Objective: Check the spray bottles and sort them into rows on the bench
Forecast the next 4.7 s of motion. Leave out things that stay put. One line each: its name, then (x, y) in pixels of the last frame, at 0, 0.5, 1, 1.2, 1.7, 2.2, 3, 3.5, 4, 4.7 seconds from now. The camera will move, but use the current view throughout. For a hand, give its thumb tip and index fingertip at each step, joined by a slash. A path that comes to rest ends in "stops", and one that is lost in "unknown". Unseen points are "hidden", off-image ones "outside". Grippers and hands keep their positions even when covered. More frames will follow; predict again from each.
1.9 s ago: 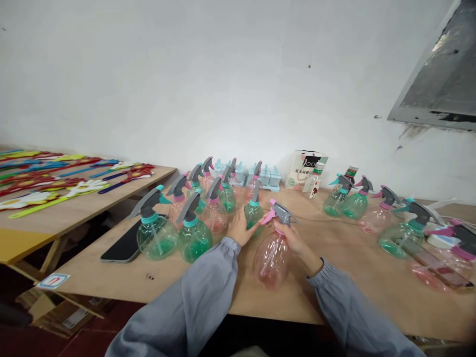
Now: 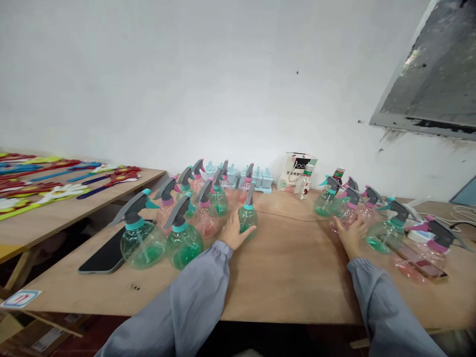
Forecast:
green spray bottle: (248, 215) (250, 216) (267, 234) (274, 239) (285, 260) (282, 257) (280, 253) (348, 239) (363, 232) (363, 232)
pink spray bottle: (247, 186) (247, 186) (247, 186) (247, 186) (247, 189) (250, 221) (251, 220) (252, 220) (253, 220) (257, 221)
left hand: (254, 227)/(242, 207) (254, 229)/(244, 208) (272, 250)/(261, 227) (256, 211)/(254, 203) (257, 197)/(256, 186) (255, 233)/(260, 217) (256, 237)/(262, 219) (255, 237)/(262, 219) (255, 237)/(262, 219) (260, 240)/(269, 222)
right hand: (336, 216)/(357, 212) (337, 215)/(353, 211) (261, 220)/(267, 203) (276, 216)/(273, 208) (295, 226)/(274, 218) (290, 221)/(275, 221) (291, 223)/(280, 221) (358, 223)/(370, 220) (366, 221)/(379, 225) unknown

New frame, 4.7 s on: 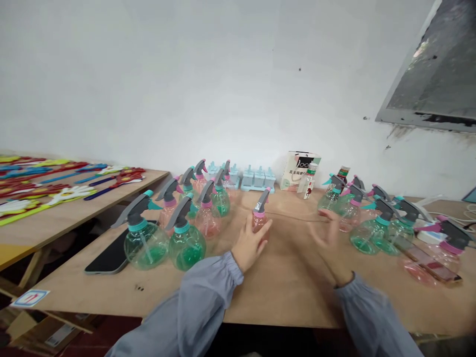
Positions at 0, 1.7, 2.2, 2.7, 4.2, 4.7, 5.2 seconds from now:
pink spray bottle: (259, 221) (281, 248) (284, 245) hidden hidden (404, 261) (404, 261)
green spray bottle: (187, 243) (247, 224) (246, 224) (247, 224) (246, 225) (255, 229) (268, 235)
left hand: (263, 241)/(271, 222) (255, 231)/(242, 211) (255, 232)/(243, 211) (255, 231)/(243, 211) (255, 231)/(244, 212) (258, 235)/(251, 214) (221, 210)/(210, 196)

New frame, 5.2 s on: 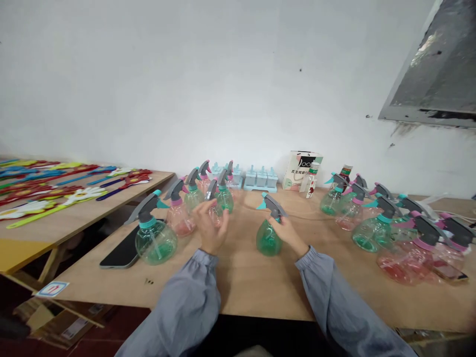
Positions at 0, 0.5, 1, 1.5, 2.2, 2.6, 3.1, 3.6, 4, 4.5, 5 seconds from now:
green spray bottle: (270, 233) (274, 237) (272, 236) (272, 238) (278, 231) (290, 224) (303, 212) (315, 199) stops
pink spray bottle: (213, 212) (226, 216) (238, 222) (238, 221) (239, 222) (239, 222) (239, 222) (240, 222) (240, 223) (268, 239) (276, 242)
left hand: (225, 209)/(214, 196) (234, 215)/(225, 201) (244, 221)/(237, 212) (245, 221)/(237, 214) (245, 221)/(237, 214) (245, 221)/(237, 213) (245, 222)/(238, 214) (246, 222)/(238, 213) (247, 223)/(239, 210) (269, 249)/(268, 227) (230, 194)/(209, 179)
right hand: (266, 214)/(267, 215) (268, 218)/(268, 203) (280, 209)/(274, 207) (286, 206)/(275, 204) (289, 205)/(281, 201) (295, 204)/(292, 201) (300, 206)/(309, 200) (307, 200)/(328, 195) (311, 198)/(329, 197) (260, 224)/(265, 202) (276, 214)/(271, 208)

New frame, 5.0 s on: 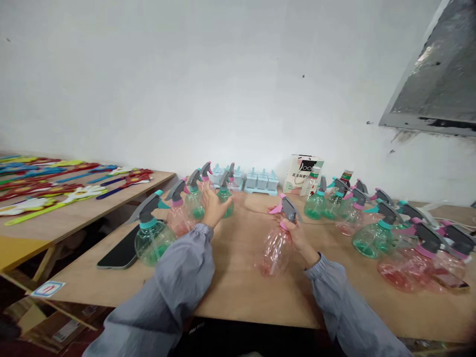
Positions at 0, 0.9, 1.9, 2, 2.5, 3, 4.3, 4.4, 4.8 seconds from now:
pink spray bottle: (276, 246) (279, 243) (307, 218) (317, 221) (331, 220) (328, 218) (321, 213) stops
green spray bottle: (224, 200) (240, 222) (242, 223) (242, 222) (242, 223) (242, 223) (271, 243) (271, 242) (271, 246)
pink spray bottle: (231, 184) (231, 184) (231, 184) (231, 184) (231, 184) (231, 184) (232, 188) (234, 194) (236, 220)
left hand: (230, 196)/(210, 180) (246, 225)/(237, 210) (247, 227)/(240, 210) (247, 227)/(240, 210) (247, 227)/(240, 211) (247, 228)/(240, 211) (241, 194)/(240, 185) (242, 200)/(242, 192) (243, 228)/(246, 216)
right hand: (277, 218)/(272, 212) (291, 212)/(284, 213) (313, 204)/(313, 200) (324, 204)/(331, 198) (327, 211)/(337, 205) (320, 213)/(338, 208) (270, 223)/(271, 207) (273, 221)/(273, 207) (285, 214)/(278, 215)

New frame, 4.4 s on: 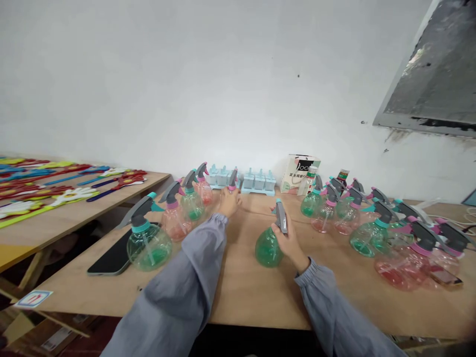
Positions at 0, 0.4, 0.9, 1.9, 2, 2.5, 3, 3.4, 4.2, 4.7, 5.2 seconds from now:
green spray bottle: (270, 243) (270, 247) (271, 249) (296, 240) (301, 237) (346, 239) (345, 234) stops
pink spray bottle: (231, 194) (234, 221) (234, 220) (234, 220) (233, 220) (234, 220) (235, 220) (264, 241) (274, 244) (271, 250) (270, 251)
green spray bottle: (148, 243) (148, 243) (148, 243) (148, 243) (148, 243) (148, 243) (148, 243) (148, 243) (208, 232) (231, 228) (232, 226)
left hand: (239, 200)/(239, 192) (241, 229)/(244, 217) (240, 231)/(244, 215) (239, 232)/(244, 215) (239, 232)/(244, 215) (240, 232)/(244, 216) (242, 230)/(245, 217) (273, 260)/(273, 240) unknown
right hand: (271, 221)/(272, 207) (283, 215)/(276, 215) (282, 215)/(277, 216) (305, 216)/(304, 216) (312, 215)/(312, 216) (349, 213)/(357, 214) (364, 223)/(399, 216) (255, 225)/(268, 203) (275, 214)/(271, 206) (284, 207)/(278, 215) (284, 206)/(274, 213)

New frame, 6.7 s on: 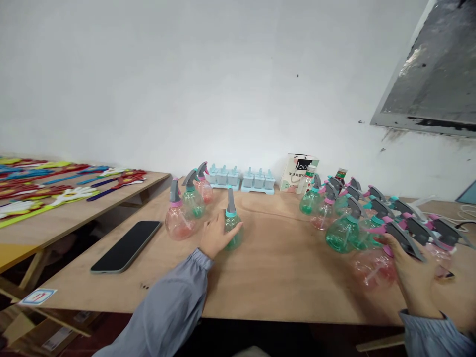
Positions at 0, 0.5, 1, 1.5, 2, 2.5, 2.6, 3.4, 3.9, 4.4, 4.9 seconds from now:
pink spray bottle: (376, 264) (371, 257) (368, 256) stops
green spray bottle: (232, 226) (232, 226) (242, 229) (262, 240) (266, 239) (266, 240) (265, 244) (265, 244) (270, 240) (288, 227) (296, 206)
pink spray bottle: (180, 217) (180, 217) (180, 217) (180, 217) (181, 217) (227, 228) stops
left hand: (239, 223)/(230, 215) (239, 223)/(230, 215) (242, 230)/(239, 217) (253, 241)/(251, 219) (188, 204)/(179, 199) (231, 220)/(228, 219) stops
right hand: (383, 232)/(387, 234) (373, 224)/(392, 227) (366, 234)/(371, 222) (255, 215)/(254, 203) (264, 212)/(260, 205) (276, 202)/(272, 211) (271, 205)/(268, 211) (270, 207)/(267, 216) (267, 211)/(268, 210) (279, 211)/(292, 201) (283, 208)/(302, 199)

